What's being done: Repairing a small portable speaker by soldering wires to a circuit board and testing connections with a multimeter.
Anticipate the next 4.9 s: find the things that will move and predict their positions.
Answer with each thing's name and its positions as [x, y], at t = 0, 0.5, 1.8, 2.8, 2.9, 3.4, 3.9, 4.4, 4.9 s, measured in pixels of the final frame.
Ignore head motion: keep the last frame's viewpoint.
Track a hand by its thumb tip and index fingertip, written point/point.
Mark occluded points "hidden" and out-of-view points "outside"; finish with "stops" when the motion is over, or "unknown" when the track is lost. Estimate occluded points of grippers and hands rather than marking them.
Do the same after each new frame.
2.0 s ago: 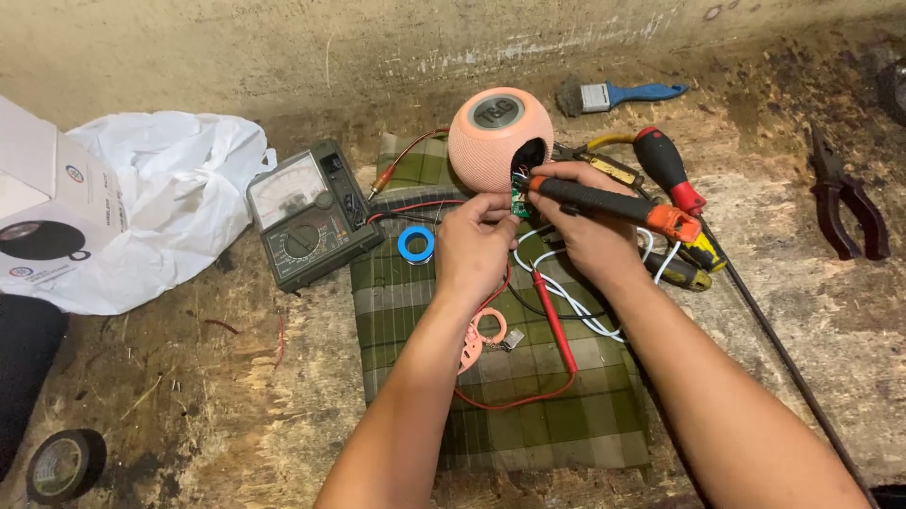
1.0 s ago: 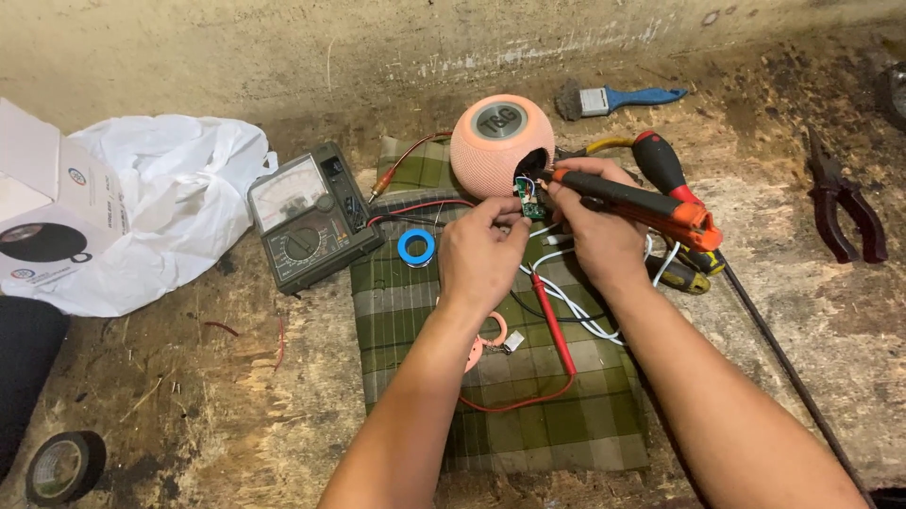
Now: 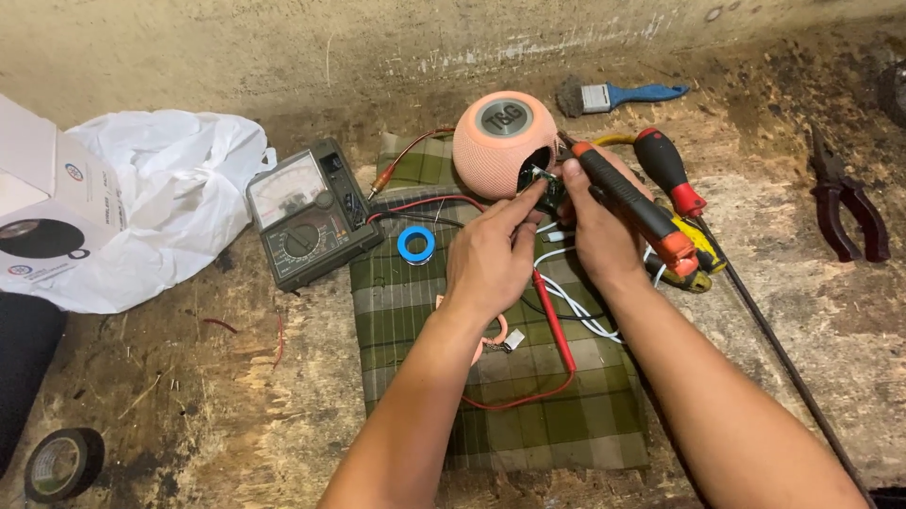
larger green circuit board: [549, 188] [536, 197] [524, 202] [517, 200] [519, 199] [526, 200] [534, 193] [513, 207] [504, 202]
left hand: [528, 228]/[546, 183] [545, 214]/[524, 203] [509, 223]/[511, 206] [497, 221]/[501, 202] [495, 219]/[502, 202] [521, 217]/[518, 201] [536, 261]/[560, 200] [485, 208]/[499, 198] [509, 217]/[501, 205]
right hand: [571, 161]/[571, 149] [559, 174]/[557, 162] [566, 165]/[568, 142] [561, 170]/[562, 151] [560, 169]/[561, 152] [556, 168]/[560, 143] [568, 161]/[567, 148] [583, 156]/[570, 165] [563, 166]/[557, 166]

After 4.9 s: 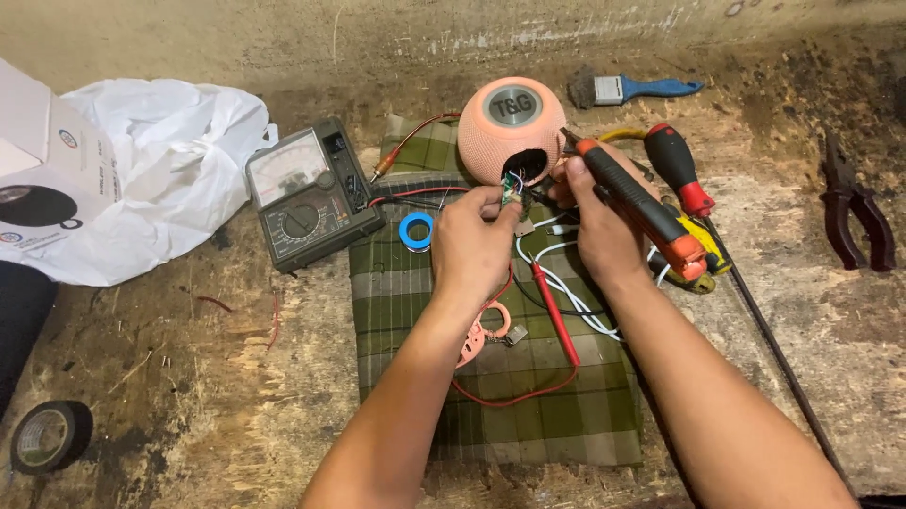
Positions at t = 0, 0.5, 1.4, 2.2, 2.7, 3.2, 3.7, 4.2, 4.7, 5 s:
black and orange soldering iron: [636, 199] [644, 204] [622, 207] [691, 171] [732, 179] stops
round pink speaker: [511, 131] [511, 131] [511, 131] [511, 131] [511, 131] [511, 131] [487, 92] [494, 117] [521, 119] [508, 129]
larger green circuit board: [511, 191] [520, 188] [539, 168] [567, 161] [572, 113] [572, 113] [545, 116] [522, 170] [549, 167] [543, 170]
left hand: [515, 206]/[508, 194] [518, 209]/[509, 186] [528, 217]/[549, 179] [524, 217]/[537, 181] [522, 215]/[517, 157] [513, 207]/[515, 162] [492, 188]/[491, 152] [480, 203]/[504, 135] [505, 197]/[510, 175] [547, 207]/[527, 196]
right hand: [574, 157]/[567, 157] [569, 165]/[566, 162] [568, 161]/[574, 128] [644, 135]/[600, 151] [699, 134]/[651, 136] [568, 162]/[590, 104] [520, 147]/[546, 53] [541, 175]/[551, 142] [567, 166]/[557, 173] [563, 169]/[555, 177]

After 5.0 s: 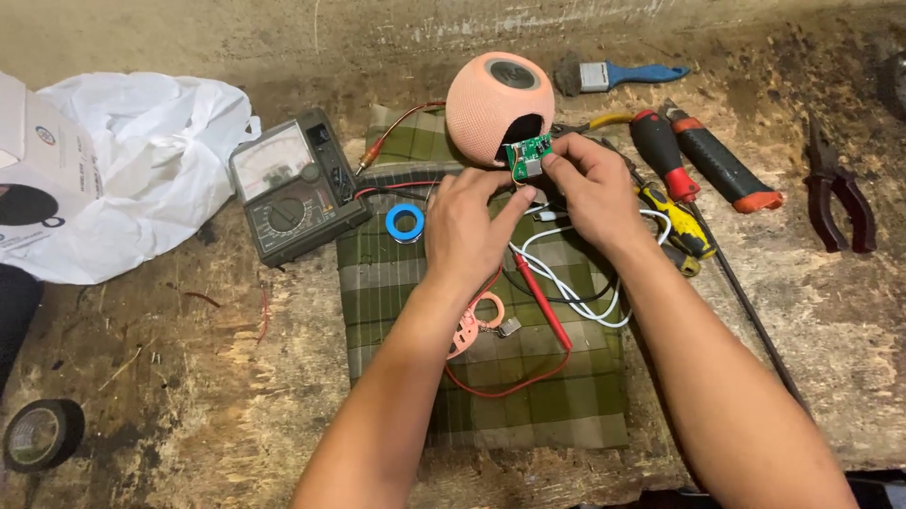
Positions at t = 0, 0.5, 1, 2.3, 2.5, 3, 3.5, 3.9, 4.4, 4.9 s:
larger green circuit board: [529, 157] [530, 147] [528, 146] [527, 175] [526, 175] [528, 174] [530, 171] [529, 171] [530, 173] [538, 156]
small green circuit board with brown back: [529, 175] [500, 205] [505, 202] [487, 204] [487, 205] [491, 208] [492, 212] [490, 210] [490, 210] [485, 192]
left hand: [533, 194]/[514, 184] [488, 175]/[502, 181] [508, 194]/[506, 188] [487, 214]/[491, 199] [487, 214]/[491, 199] [503, 215]/[499, 197] [504, 229]/[498, 194] [497, 227]/[497, 196] [496, 226]/[498, 197] [498, 194]/[504, 188]
right hand: [550, 156]/[542, 164] [556, 148]/[539, 144] [550, 148]/[543, 137] [545, 186]/[537, 148] [547, 188]/[539, 154] [546, 185]/[538, 154] [549, 182]/[540, 144] [550, 183]/[539, 149] [548, 193]/[540, 148] [561, 156]/[549, 167]

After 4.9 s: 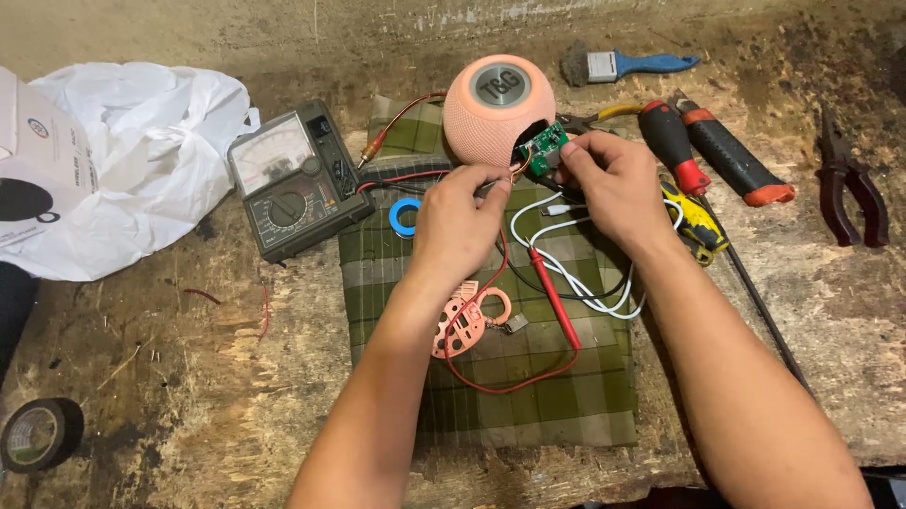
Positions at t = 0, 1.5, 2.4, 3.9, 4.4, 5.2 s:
larger green circuit board: [545, 147] [542, 153] [538, 168] [544, 166] [547, 163] [536, 170]
small green circuit board with brown back: [490, 185] [492, 181] [500, 191] [493, 213] hidden hidden
right hand: [568, 147]/[555, 159] [573, 155]/[556, 144] [566, 166]/[554, 148] [576, 166]/[557, 154] [580, 172]/[559, 158] [568, 167]/[555, 154]

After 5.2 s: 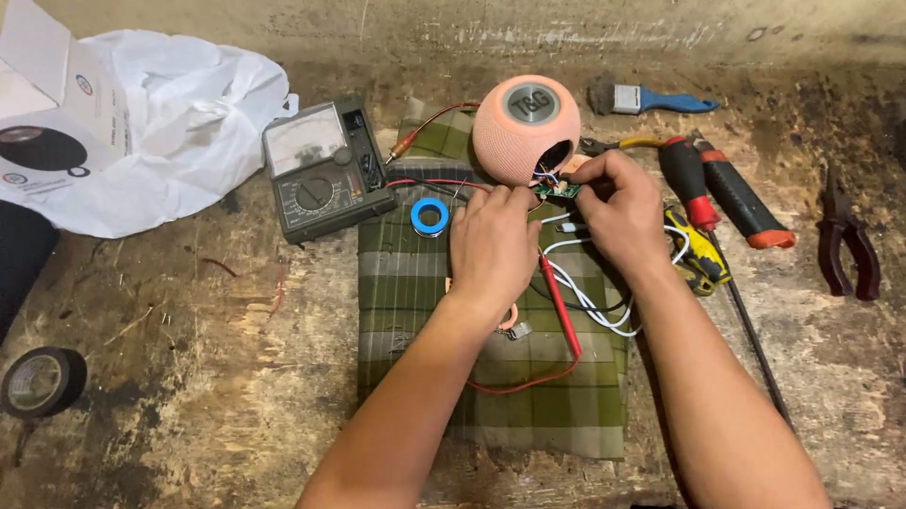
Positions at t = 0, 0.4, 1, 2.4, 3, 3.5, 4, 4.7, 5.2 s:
right hand: [585, 191]/[574, 178] [578, 199]/[566, 195] [560, 204]/[575, 179] [576, 182]/[580, 170] [571, 189]/[578, 184] [567, 187]/[581, 191] [565, 184]/[581, 193] [563, 186]/[580, 196] [571, 189]/[572, 182]

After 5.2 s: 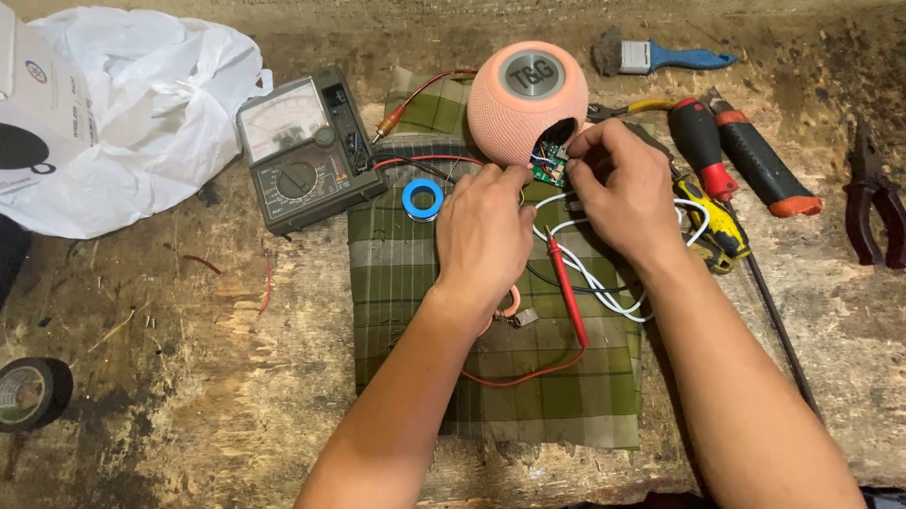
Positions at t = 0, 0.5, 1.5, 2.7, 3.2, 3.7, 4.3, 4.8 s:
small green circuit board with brown back: hidden hidden [511, 211] hidden [488, 194] [490, 201] [490, 203] [505, 186]
red multimeter probe: [568, 291] [568, 291] [568, 305] [565, 193] [559, 202] [584, 197] [577, 191] [583, 197]
black multimeter probe: hidden hidden [613, 166] [557, 223] [556, 224] [544, 256] [545, 235] [543, 234]
left hand: [526, 213]/[528, 182] [520, 200]/[529, 182] [539, 275]/[554, 265] [505, 191]/[521, 148] [483, 209]/[482, 182] [487, 213]/[492, 192] [483, 212]/[483, 196] [489, 197]/[494, 186]
right hand: [576, 161]/[577, 153] [619, 134]/[623, 133] [630, 188]/[638, 177] [523, 220]/[553, 201] [522, 234]/[550, 219] [516, 261]/[549, 253] [503, 219]/[538, 227] [502, 217]/[536, 233]

